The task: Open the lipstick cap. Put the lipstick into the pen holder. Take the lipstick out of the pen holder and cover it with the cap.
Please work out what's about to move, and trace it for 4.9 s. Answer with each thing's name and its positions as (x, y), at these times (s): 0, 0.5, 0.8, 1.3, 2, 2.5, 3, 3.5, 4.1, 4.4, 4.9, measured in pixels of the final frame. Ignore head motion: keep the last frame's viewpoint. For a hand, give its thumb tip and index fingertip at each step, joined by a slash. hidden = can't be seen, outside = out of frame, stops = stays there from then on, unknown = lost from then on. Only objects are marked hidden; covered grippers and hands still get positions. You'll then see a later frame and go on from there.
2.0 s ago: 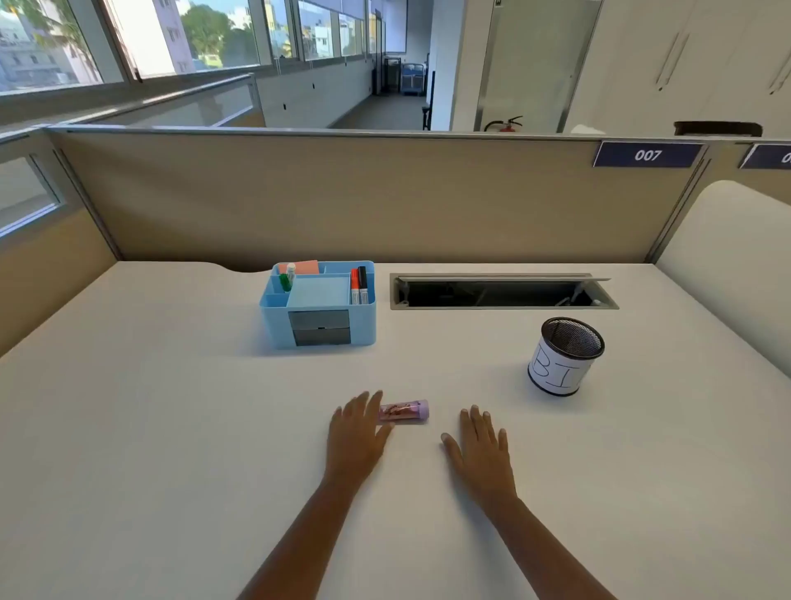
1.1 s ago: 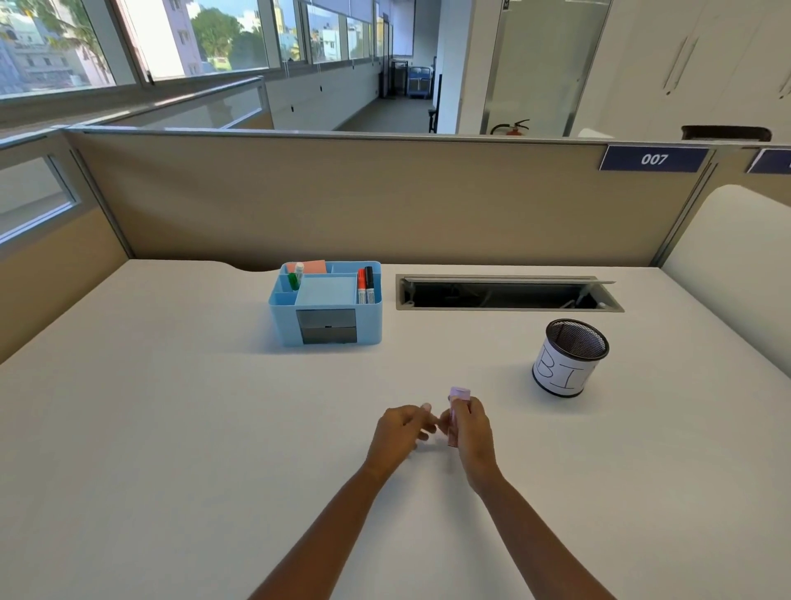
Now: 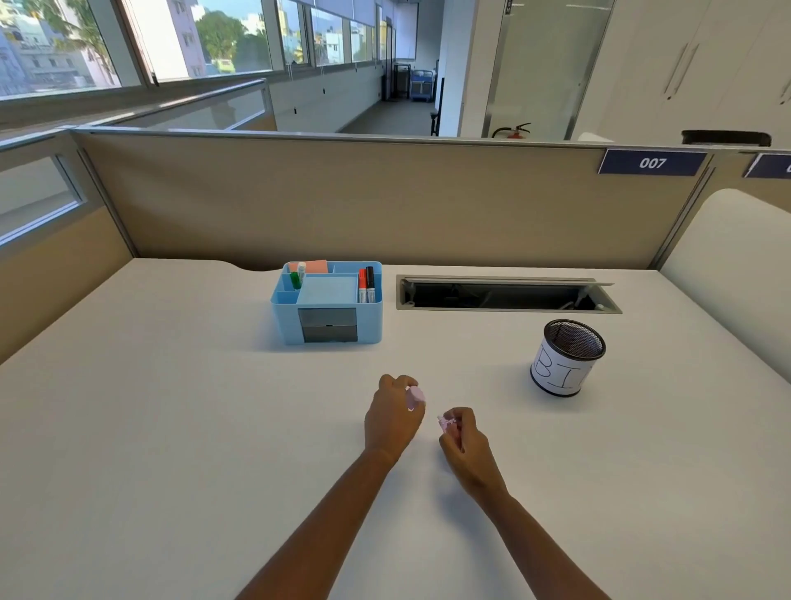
translucent purple lipstick tube: (449, 426) (470, 414) (486, 406) (573, 354) (604, 341) (598, 340) (599, 334) (598, 338) (558, 334) (504, 349) (409, 357)
small purple lipstick cap: (415, 396) (406, 413) (404, 417) (401, 423) stops
left hand: (422, 390)/(411, 379) (404, 413)/(402, 401) (432, 414)/(408, 378) (514, 385)/(472, 342) (578, 372)/(527, 326) (587, 372)/(541, 329) (583, 369)/(543, 334) (584, 370)/(543, 335) (525, 346)/(525, 330) (500, 350)/(507, 348) (408, 360)/(401, 355)
right hand: (443, 428)/(443, 421) (462, 420)/(458, 408) (476, 412)/(476, 394) (561, 359)/(567, 345) (601, 348)/(601, 330) (600, 346)/(597, 326) (596, 336)/(595, 327) (595, 339)/(597, 325) (572, 334)/(558, 337) (520, 348)/(509, 355) (420, 417)/(423, 396)

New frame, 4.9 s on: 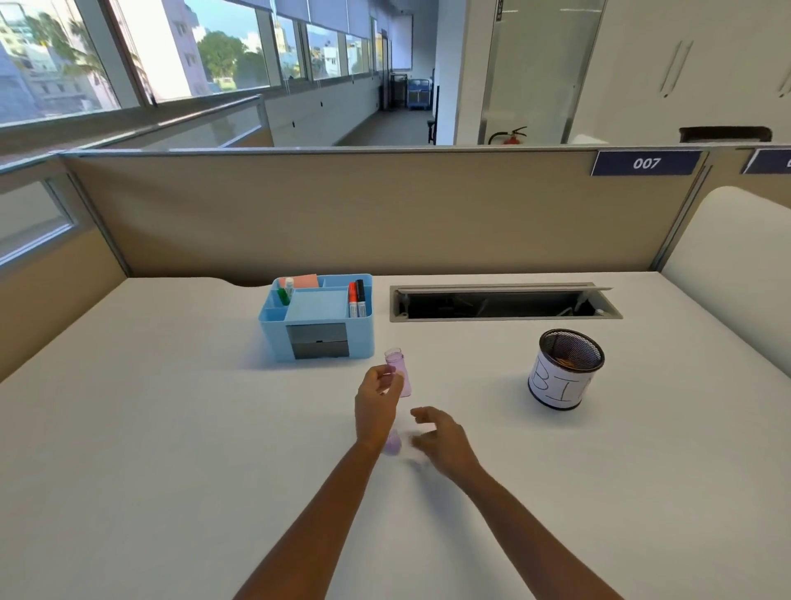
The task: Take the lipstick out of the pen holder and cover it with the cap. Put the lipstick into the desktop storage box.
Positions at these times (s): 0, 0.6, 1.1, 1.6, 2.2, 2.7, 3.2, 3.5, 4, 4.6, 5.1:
translucent purple lipstick tube: (398, 372) (381, 400) (386, 409) (394, 412) (402, 412) (424, 421) (424, 423) (417, 419) (403, 418) (345, 327) (324, 308)
small purple lipstick cap: (392, 443) (418, 404) (413, 399) (414, 405) (423, 406) (424, 391) (422, 395) (406, 396) (385, 409) (331, 326) (310, 309)
left hand: (397, 376)/(390, 370) (382, 402)/(373, 387) (389, 409)/(381, 391) (394, 412)/(389, 399) (402, 407)/(398, 399) (419, 404)/(419, 400) (418, 407)/(418, 404) (408, 414)/(419, 416) (387, 420)/(392, 424) (362, 421)/(341, 414) (339, 401)/(332, 389)
right hand: (410, 435)/(414, 412) (414, 410)/(421, 398) (411, 405)/(410, 386) (416, 409)/(413, 389) (421, 403)/(421, 392) (394, 436)/(422, 372) (397, 434)/(417, 378) (402, 429)/(409, 399) (404, 415)/(400, 401) (342, 334)/(345, 311) (325, 315)/(323, 296)

